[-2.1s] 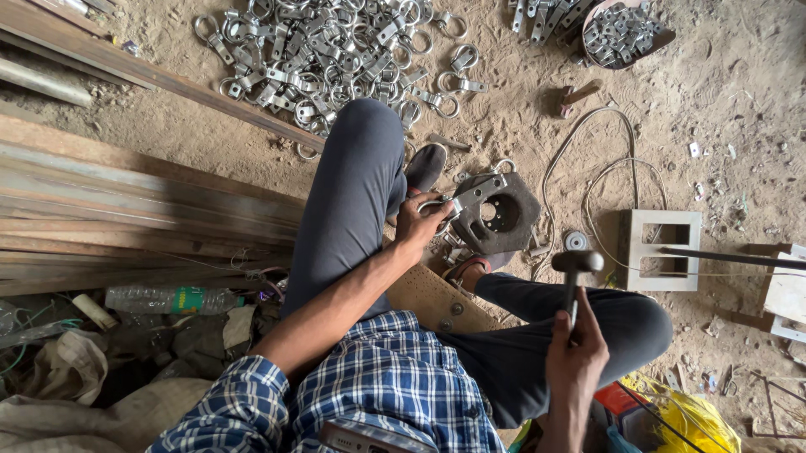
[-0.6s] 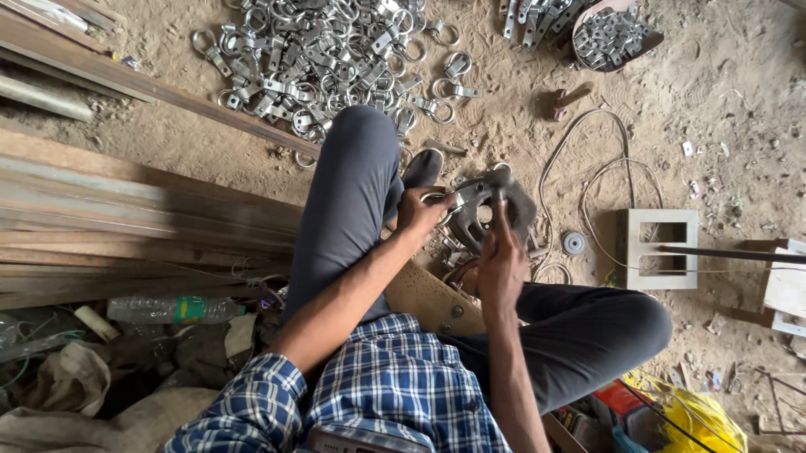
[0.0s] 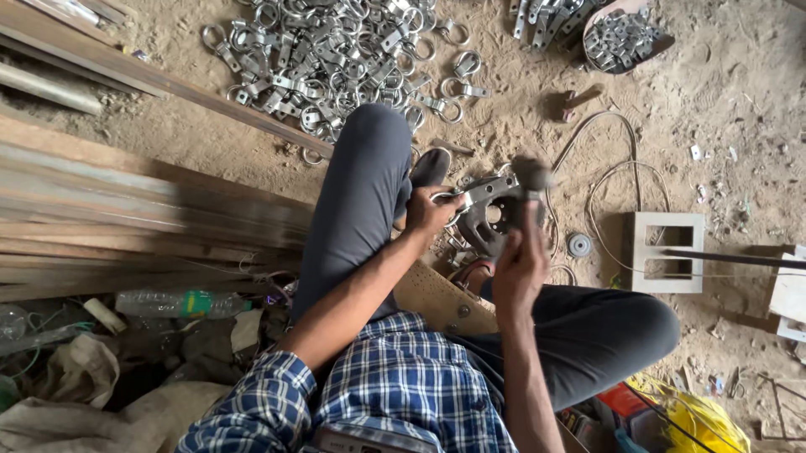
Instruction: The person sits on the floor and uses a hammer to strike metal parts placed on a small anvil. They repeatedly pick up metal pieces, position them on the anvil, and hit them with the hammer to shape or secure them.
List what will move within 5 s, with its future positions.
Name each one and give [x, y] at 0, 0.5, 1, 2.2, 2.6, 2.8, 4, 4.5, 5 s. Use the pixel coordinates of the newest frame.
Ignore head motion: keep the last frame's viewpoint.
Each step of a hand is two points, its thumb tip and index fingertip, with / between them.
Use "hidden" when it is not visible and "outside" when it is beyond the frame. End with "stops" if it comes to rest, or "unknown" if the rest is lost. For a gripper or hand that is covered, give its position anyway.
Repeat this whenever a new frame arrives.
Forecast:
hammer with dark handle: [529, 201] [540, 204] [510, 207] [611, 344] [616, 340] [620, 341] [610, 335] [606, 339] [611, 346]
metal strap with ring: [475, 195] [479, 192] [477, 197] [488, 205] [518, 205] [526, 205] [518, 202] [522, 212] [521, 208]
left hand: [466, 198]/[457, 192] [466, 197]/[457, 191] [467, 200]/[460, 196] [465, 217]/[470, 195] [491, 215]/[502, 200] [497, 219]/[514, 209] [500, 258]/[509, 174] [476, 225]/[534, 180] [496, 260]/[520, 179]
right hand: [514, 230]/[530, 202] [523, 235]/[538, 211] [500, 239]/[511, 208] [593, 365]/[620, 343] [600, 361]/[628, 339] [604, 362]/[632, 340] [596, 357]/[622, 336] [592, 360]/[617, 339] [595, 367]/[622, 346]

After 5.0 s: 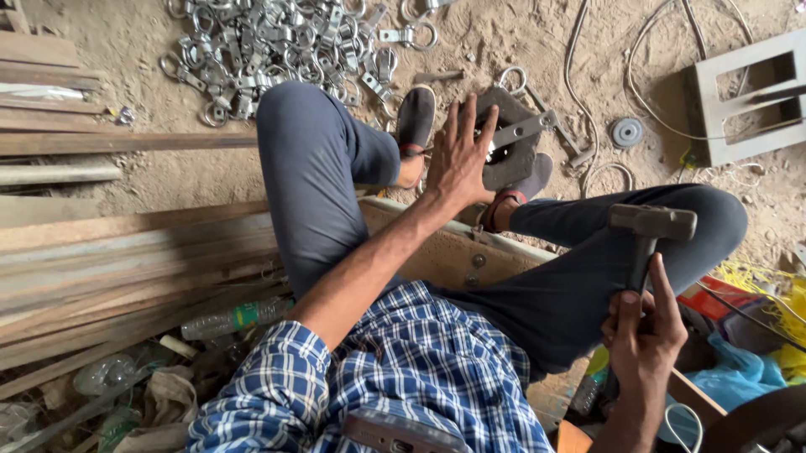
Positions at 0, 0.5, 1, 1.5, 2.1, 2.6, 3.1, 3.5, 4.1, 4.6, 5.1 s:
hammer with dark handle: [641, 262] [639, 259] [641, 256] [638, 257] [636, 258] [634, 258] [629, 260] [634, 263] [655, 288] [672, 306] [683, 305]
metal strap with ring: [504, 136] [494, 140] [493, 141] [492, 136] [490, 139] [501, 136] [507, 141] [511, 138] [518, 136] [506, 132] [496, 120]
left hand: [498, 201]/[489, 104] [466, 202]/[490, 109] [493, 168]/[480, 101] [487, 152]/[476, 123] [489, 154]/[472, 132] [510, 194]/[490, 91] [503, 202]/[521, 98] [506, 199]/[513, 96] [513, 184]/[516, 95] [510, 171]/[513, 90] [488, 136]/[475, 117]
right hand: [625, 291]/[656, 258] [629, 290]/[657, 255] [630, 288]/[656, 251] [626, 286]/[654, 250] [625, 289]/[652, 252] [623, 287]/[650, 251] [618, 288]/[648, 254] [620, 293]/[650, 260] [637, 313]/[673, 283] [657, 327]/[693, 301] [668, 331]/[685, 314]

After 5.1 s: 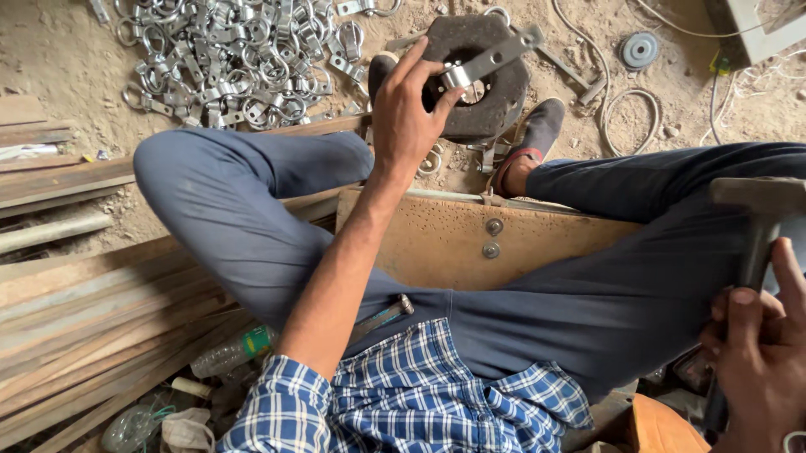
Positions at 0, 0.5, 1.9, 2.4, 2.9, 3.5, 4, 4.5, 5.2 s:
hammer with dark handle: [757, 254] [758, 256] [768, 260] [740, 204] [747, 225] [756, 256] [775, 223] [714, 93] [656, 32]
metal strap with ring: [474, 69] [475, 71] hidden [490, 70] [492, 69] [492, 69] [492, 69] [492, 69] [492, 87]
steel chisel: [380, 320] [380, 320] [380, 320] [380, 320] [380, 320] [413, 322] [526, 130] [584, 162] [583, 114]
left hand: [462, 90]/[442, 71] [475, 93]/[435, 32] unknown
right hand: [740, 292]/[761, 265] [744, 294]/[749, 280] [754, 296]/[723, 319] [746, 299]/[723, 322] [729, 286]/[712, 310] [737, 293]/[778, 251] [705, 246]/[738, 233] [609, 156]/[666, 126] [592, 104]/[637, 55]

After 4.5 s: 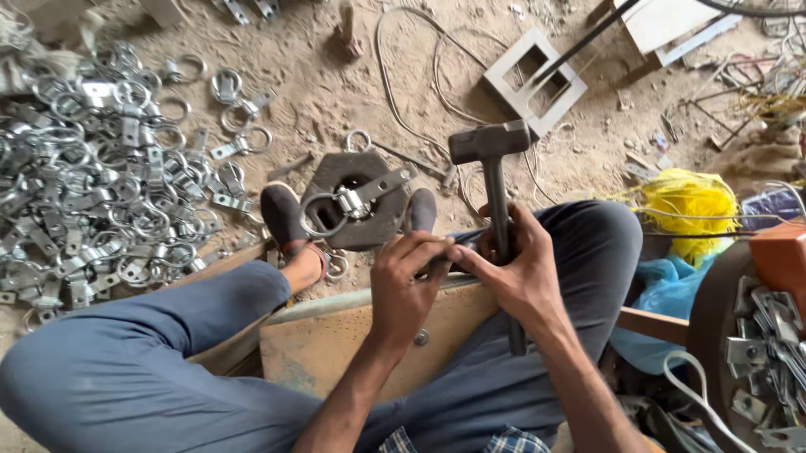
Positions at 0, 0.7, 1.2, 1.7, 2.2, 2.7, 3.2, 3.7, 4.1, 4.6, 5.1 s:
hammer with dark handle: [496, 195] [448, 165] [447, 148] [441, 146] [441, 142] [429, 153] [437, 154] [448, 197] [558, 153] [517, 253] [561, 269]
metal strap with ring: [360, 199] [351, 214] [358, 216] [357, 222] [356, 222] [355, 216] [355, 213] [344, 210] stops
steel chisel: [438, 262] [430, 225] [425, 208] [411, 199] [413, 193] [409, 191] [409, 192] [404, 189] [395, 190] [382, 194] [347, 199]
left hand: [453, 259]/[451, 241] [336, 254]/[300, 208] [345, 242]/[305, 204] [385, 222]/[367, 209] [395, 218]/[372, 198] [401, 207]/[388, 196] [413, 201]/[404, 176] [402, 201]/[394, 179] [399, 199]/[390, 178] [389, 199]/[382, 183] [370, 200]/[365, 191]
right hand: [453, 251]/[479, 220] [428, 218]/[443, 180] [422, 189]/[442, 167] [410, 180]/[433, 159] [414, 176]/[441, 155] [400, 182]/[436, 156] [406, 182]/[436, 157] [449, 231]/[466, 190] [520, 228]/[518, 229] [512, 298]/[531, 247] [559, 298]/[573, 256]

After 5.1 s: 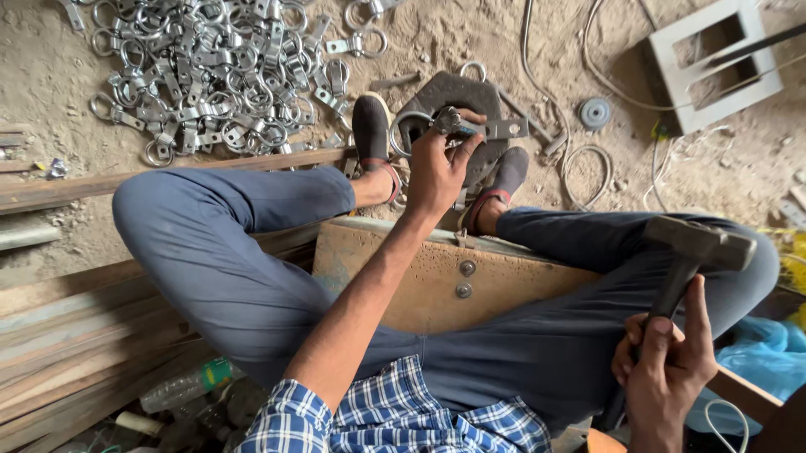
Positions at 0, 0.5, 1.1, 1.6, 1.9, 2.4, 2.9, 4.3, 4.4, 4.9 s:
hammer with dark handle: [676, 287] [667, 280] [664, 286] [665, 286] [660, 284] [618, 280] outside [685, 285] stops
steel chisel: [456, 126] [466, 132] [478, 129] [484, 130] [492, 129] [492, 131] [484, 138] [469, 128] [470, 127] [476, 125]
left hand: [481, 132]/[478, 121] [493, 137]/[493, 120] [500, 138]/[501, 123] [503, 140]/[501, 126] [505, 141]/[496, 122] [503, 145]/[499, 118] [493, 147]/[492, 128] [492, 136]/[490, 118] stops
right hand: [657, 317]/[700, 279] [657, 314]/[690, 273] [654, 321]/[687, 280] [652, 318]/[688, 279] [645, 315]/[680, 277] [606, 310]/[635, 271] [623, 243]/[674, 183] [670, 322]/[709, 284] stops

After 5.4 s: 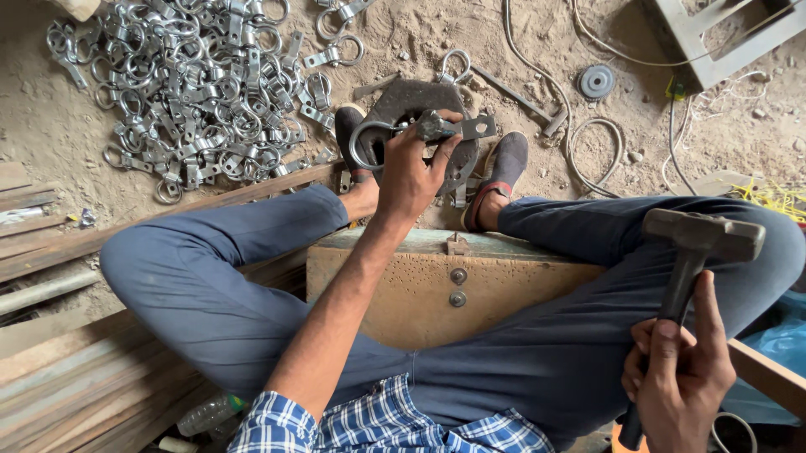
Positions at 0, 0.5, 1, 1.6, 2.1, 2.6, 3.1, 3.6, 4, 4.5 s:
hammer with dark handle: [684, 281] [692, 275] [681, 323] [672, 300] [668, 276] [545, 201] [535, 238] [621, 304] [608, 294] [604, 284]
steel chisel: [436, 128] [424, 137] [435, 129] [438, 137] [447, 132] [449, 127] [446, 137] [450, 123] [444, 111] [442, 107]
left hand: [459, 135]/[457, 121] [452, 139]/[447, 119] [464, 127]/[458, 108] [464, 134]/[458, 116] [465, 137]/[460, 116] [463, 133]/[458, 114] [463, 145]/[456, 118] [460, 132]/[454, 108] [458, 124]/[447, 105] [458, 118]/[447, 106]
right hand: [664, 322]/[713, 275] [677, 312]/[721, 271] [662, 362]/[650, 391] [658, 332]/[640, 358] [649, 318]/[689, 271] [539, 267]/[574, 207] [527, 290]/[553, 235] [597, 341]/[637, 294] [590, 334]/[628, 289] [589, 327]/[625, 280]

